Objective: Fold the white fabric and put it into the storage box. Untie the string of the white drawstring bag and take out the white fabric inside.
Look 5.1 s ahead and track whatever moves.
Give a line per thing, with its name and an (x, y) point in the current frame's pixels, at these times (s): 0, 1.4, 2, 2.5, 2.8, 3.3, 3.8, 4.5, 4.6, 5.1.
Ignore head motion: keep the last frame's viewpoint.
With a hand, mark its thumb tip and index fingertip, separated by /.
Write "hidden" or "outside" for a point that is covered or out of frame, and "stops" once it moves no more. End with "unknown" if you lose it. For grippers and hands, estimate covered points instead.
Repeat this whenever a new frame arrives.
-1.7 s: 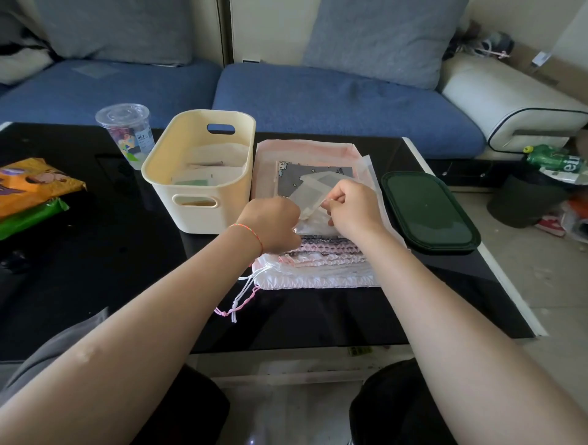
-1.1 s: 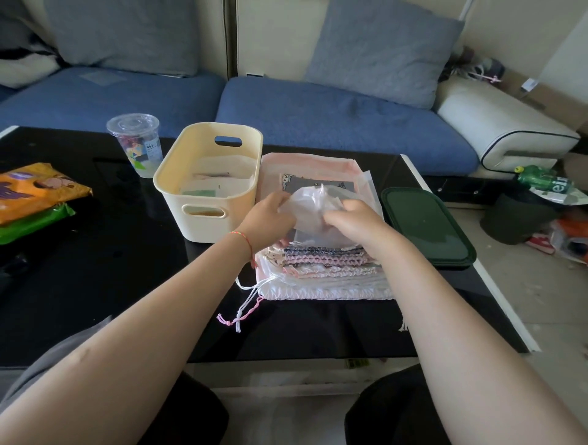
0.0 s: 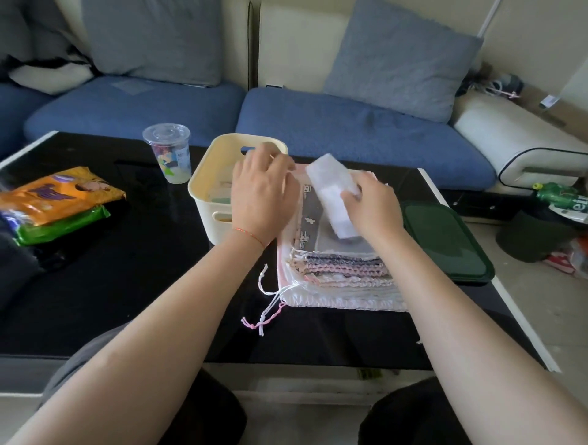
white translucent drawstring pouch: (333, 192) (248, 179) stops
white translucent drawstring pouch: (334, 239) (334, 239) (334, 239) (348, 221) (348, 220) (341, 225) stops
left hand: (280, 173)/(280, 167) (209, 173)/(207, 151) (291, 175)/(294, 163) (322, 251)/(326, 243) (329, 255)/(323, 249) (305, 226)/(302, 235) (308, 233)/(300, 244) (313, 237)/(288, 252) (308, 237)/(287, 252) (298, 238)/(287, 253)
right hand: (347, 184)/(351, 185) (246, 186)/(244, 169) (329, 183)/(320, 182) (347, 252)/(338, 248) (349, 248)/(346, 251) (383, 238)/(387, 247) (370, 239)/(380, 256) (402, 235)/(392, 237) (400, 234)/(394, 239) (385, 237)/(382, 239)

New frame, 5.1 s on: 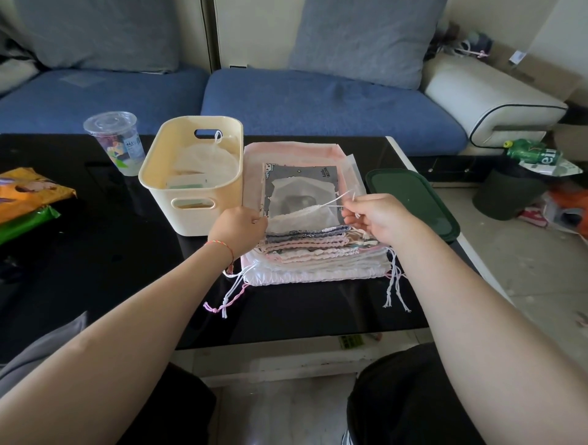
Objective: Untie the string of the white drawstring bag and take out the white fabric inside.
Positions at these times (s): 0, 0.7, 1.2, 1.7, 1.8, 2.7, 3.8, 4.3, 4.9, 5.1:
left hand: (259, 217)/(247, 233) (260, 214)/(249, 227) (293, 188)/(290, 201) (285, 189)/(274, 214) (287, 193)/(272, 217) (291, 177)/(294, 198) (278, 204)/(289, 212) (296, 210)/(300, 221) (293, 204)/(293, 217) (290, 199)/(292, 212)
right hand: (347, 207)/(344, 209) (353, 196)/(359, 213) (354, 170)/(360, 176) (318, 203)/(331, 210) (322, 197)/(333, 210) (296, 193)/(295, 202) (317, 229)/(316, 226) (306, 188)/(305, 206) (298, 204)/(295, 198) (301, 203)/(299, 205)

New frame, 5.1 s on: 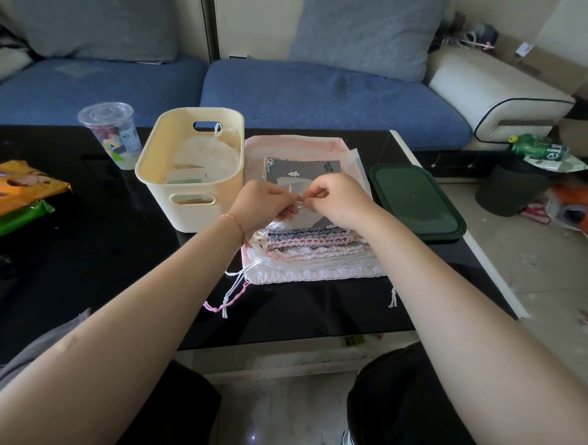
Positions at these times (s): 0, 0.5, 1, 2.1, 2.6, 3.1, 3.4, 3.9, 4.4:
left hand: (293, 195)/(295, 208) (297, 209)/(299, 201) (289, 198)/(287, 190) (294, 197)/(294, 199) (287, 188)/(292, 200) (275, 180)/(273, 194) (273, 205)/(263, 209) (301, 214)/(279, 217) (291, 202)/(295, 215)
right hand: (305, 199)/(303, 201) (308, 198)/(305, 201) (298, 205)/(299, 197) (300, 206)/(300, 196) (314, 180)/(316, 182) (335, 200)/(332, 206) (336, 192)/(331, 198) (321, 204)/(322, 216) (323, 208)/(313, 201)

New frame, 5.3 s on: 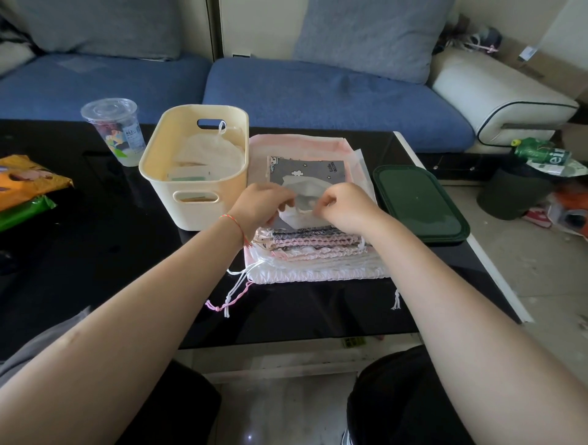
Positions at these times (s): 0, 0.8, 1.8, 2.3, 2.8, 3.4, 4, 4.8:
left hand: (293, 196)/(292, 206) (310, 208)/(302, 223) (300, 200)/(296, 213) (302, 198)/(290, 194) (298, 209)/(288, 192) (299, 209)/(296, 201) (310, 205)/(303, 203) (286, 205)/(275, 215)
right hand: (318, 207)/(315, 216) (311, 190)/(299, 194) (300, 215)/(310, 209) (303, 210)/(307, 201) (303, 202)/(309, 199) (309, 207)/(308, 208) (310, 203)/(309, 209) (326, 197)/(326, 202)

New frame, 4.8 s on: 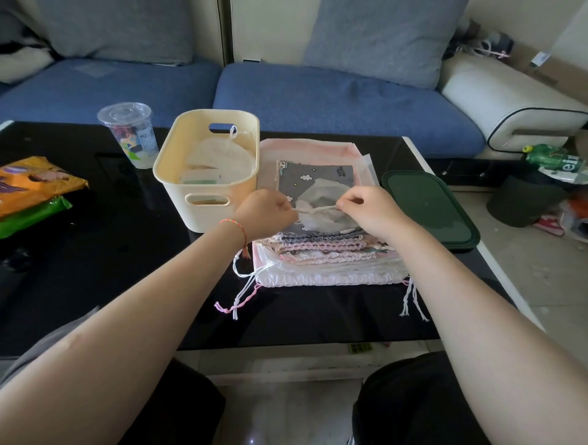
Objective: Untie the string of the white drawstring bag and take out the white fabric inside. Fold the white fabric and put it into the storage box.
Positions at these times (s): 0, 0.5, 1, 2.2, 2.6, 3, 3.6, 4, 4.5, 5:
white translucent drawstring pouch: (323, 205) (317, 208) (322, 214) (324, 199) (261, 102) (193, 167) (198, 172) (202, 175) (207, 179) (207, 179)
grey patterned drawstring pouch: (305, 181) (305, 181) (305, 181) (305, 181) (305, 181) (305, 181) (305, 181) (305, 181) (305, 181) (335, 188)
left hand: (295, 209)/(284, 218) (287, 216)/(299, 205) (302, 201)/(296, 217) (300, 184)/(298, 188) (199, 145)/(198, 126) (164, 137)/(181, 140) (216, 185)/(208, 190) (209, 173)/(212, 185) (299, 172)/(296, 183) (299, 225)/(292, 226)
right hand: (335, 201)/(335, 206) (337, 212)/(343, 220) (357, 219)/(355, 225) (330, 208)/(344, 198) (268, 120)/(287, 117) (218, 165)/(208, 161) (217, 184)/(228, 194) (225, 178)/(226, 185) (320, 181)/(313, 194) (329, 226)/(329, 230)

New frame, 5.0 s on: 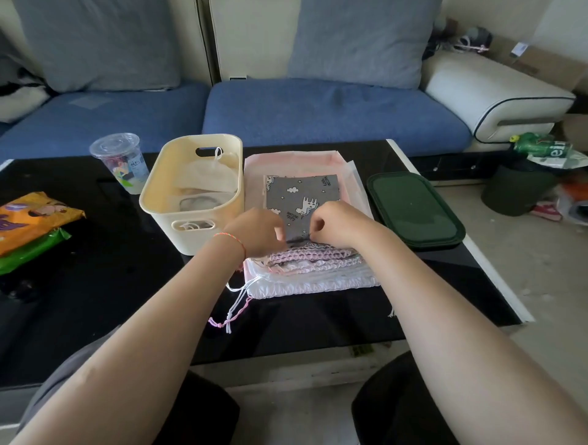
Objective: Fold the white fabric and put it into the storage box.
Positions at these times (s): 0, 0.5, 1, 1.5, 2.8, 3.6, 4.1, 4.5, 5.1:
left hand: (285, 237)/(279, 238) (269, 229)/(250, 244) (277, 231)/(257, 247) (269, 216)/(262, 230) (296, 193)/(290, 221) (300, 218)/(301, 224) (301, 220)/(301, 229) (309, 223)/(308, 237) (297, 215)/(298, 226)
right hand: (314, 235)/(314, 239) (337, 214)/(345, 223) (345, 216)/(332, 215) (356, 206)/(365, 216) (297, 222)/(294, 204) (336, 186)/(335, 190) (308, 220)/(324, 233) (316, 185)/(301, 186) (304, 220)/(306, 227)

